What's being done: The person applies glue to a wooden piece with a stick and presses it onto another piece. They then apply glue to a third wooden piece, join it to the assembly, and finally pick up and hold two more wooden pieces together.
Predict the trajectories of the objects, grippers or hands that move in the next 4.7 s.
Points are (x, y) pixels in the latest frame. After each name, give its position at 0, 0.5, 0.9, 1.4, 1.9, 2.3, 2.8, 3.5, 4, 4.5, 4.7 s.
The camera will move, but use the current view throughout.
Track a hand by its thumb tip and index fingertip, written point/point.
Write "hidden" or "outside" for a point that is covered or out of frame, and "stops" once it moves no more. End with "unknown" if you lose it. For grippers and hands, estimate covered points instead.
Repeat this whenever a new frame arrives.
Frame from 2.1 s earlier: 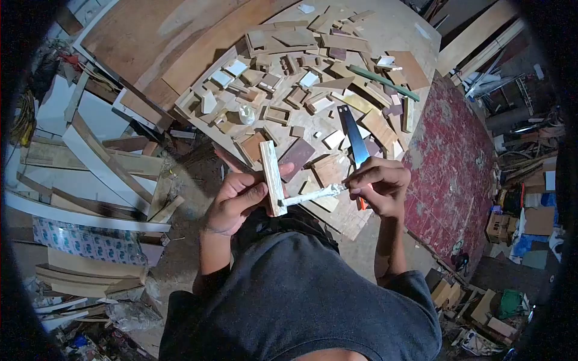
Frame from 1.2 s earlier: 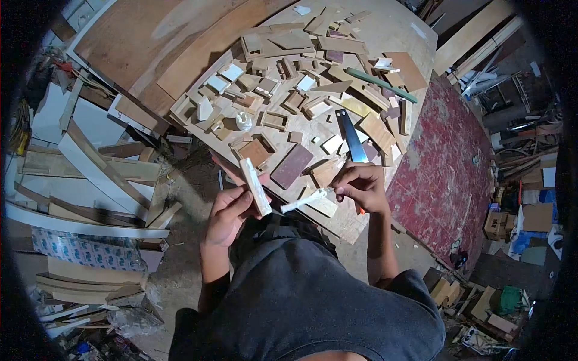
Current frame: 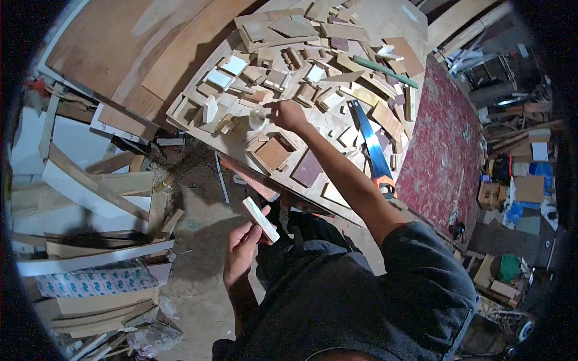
narrow wooden strip: (261, 220) (314, 190) (353, 198) (363, 213) (375, 215) (362, 207) (366, 194) (357, 184) stops
left hand: (258, 225)/(265, 209) (317, 197)/(318, 188) (360, 202)/(356, 191) (364, 218)/(363, 208) (342, 242)/(338, 233) (341, 227)/(337, 225) (343, 185)/(336, 181) (342, 180)/(336, 178) stops
right hand: (271, 116)/(269, 110) (343, 206)/(340, 199) (358, 208)/(351, 204) (369, 218)/(364, 214) (378, 213)/(375, 214) (364, 205)/(362, 205) (368, 194)/(366, 192) (360, 182)/(358, 181) stops

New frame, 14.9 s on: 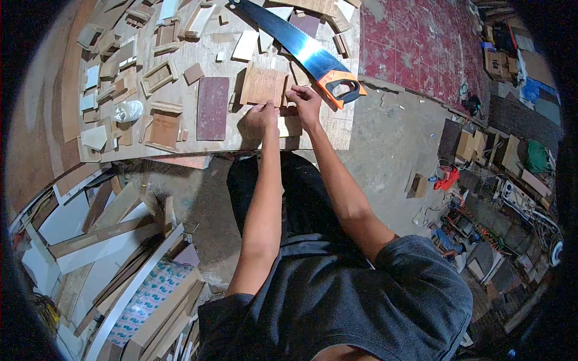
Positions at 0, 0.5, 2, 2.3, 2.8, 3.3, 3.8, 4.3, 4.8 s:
narrow wooden strip: (288, 91) (288, 91) (192, 240) (152, 232) (121, 215) (116, 206) (97, 245) (95, 251) (96, 251)
left hand: (271, 99)/(269, 104) (267, 106)/(264, 108) (176, 234)/(178, 207) (143, 237)/(142, 222) (109, 229)/(107, 210) (110, 214)/(106, 197) (95, 252)/(92, 240) (93, 258)/(91, 248) (93, 257)/(92, 252)
right hand: (289, 93)/(291, 87) (288, 93)/(291, 89) (198, 236)/(174, 231) (152, 228)/(144, 229) (126, 209)/(128, 208) (117, 151)/(122, 140) (119, 121)/(120, 116) (110, 114)/(117, 110) (98, 108)/(108, 107)

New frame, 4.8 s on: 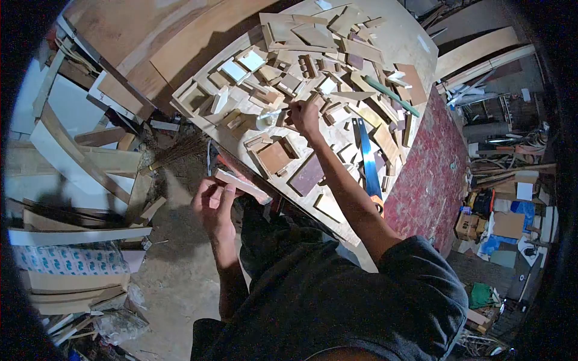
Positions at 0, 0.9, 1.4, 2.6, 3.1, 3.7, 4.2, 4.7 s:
narrow wooden strip: (242, 186) (383, 236) (389, 244) (387, 264) (387, 267) (387, 262) (391, 256) (398, 249)
white glue-coated stick: (275, 112) (403, 200) (400, 223) (406, 233) (408, 243) (396, 234) (399, 224) (405, 218)
left hand: (228, 185)/(223, 181) (378, 228)/(373, 215) (384, 236)/(379, 222) (384, 255)/(381, 245) (388, 265)/(382, 252) (388, 265)/(381, 249) (392, 257)/(386, 243) (399, 249)/(391, 234)
right hand: (290, 104)/(291, 111) (443, 210)/(444, 204) (432, 229)/(441, 219) (435, 240)/(443, 240) (442, 245)/(446, 239) (432, 234)/(432, 228) (436, 226)/(437, 219) (439, 223)/(442, 216)

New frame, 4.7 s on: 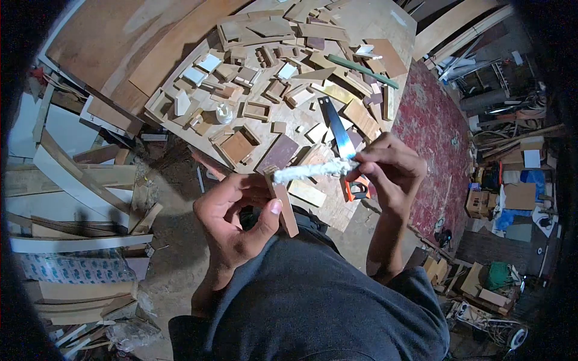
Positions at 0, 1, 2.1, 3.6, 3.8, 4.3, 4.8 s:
narrow wooden strip: (283, 201) (303, 198) (178, 218) (180, 219) (193, 222) (196, 206) (261, 215)
white glue-coated stick: (315, 170) (322, 162) (214, 105) (227, 107) (227, 106) (251, 113) (305, 177)
left hand: (278, 200)/(270, 182) (294, 190)/(289, 176) (169, 215)/(174, 211) (170, 217)/(172, 213) (182, 218)/(185, 212) (185, 199)/(187, 195) (253, 200)/(262, 190)
right hand: (356, 165)/(357, 155) (363, 153)/(361, 146) (217, 99)/(222, 98) (231, 98)/(235, 101) (232, 98)/(235, 103) (274, 109)/(272, 115) (353, 174)/(343, 174)

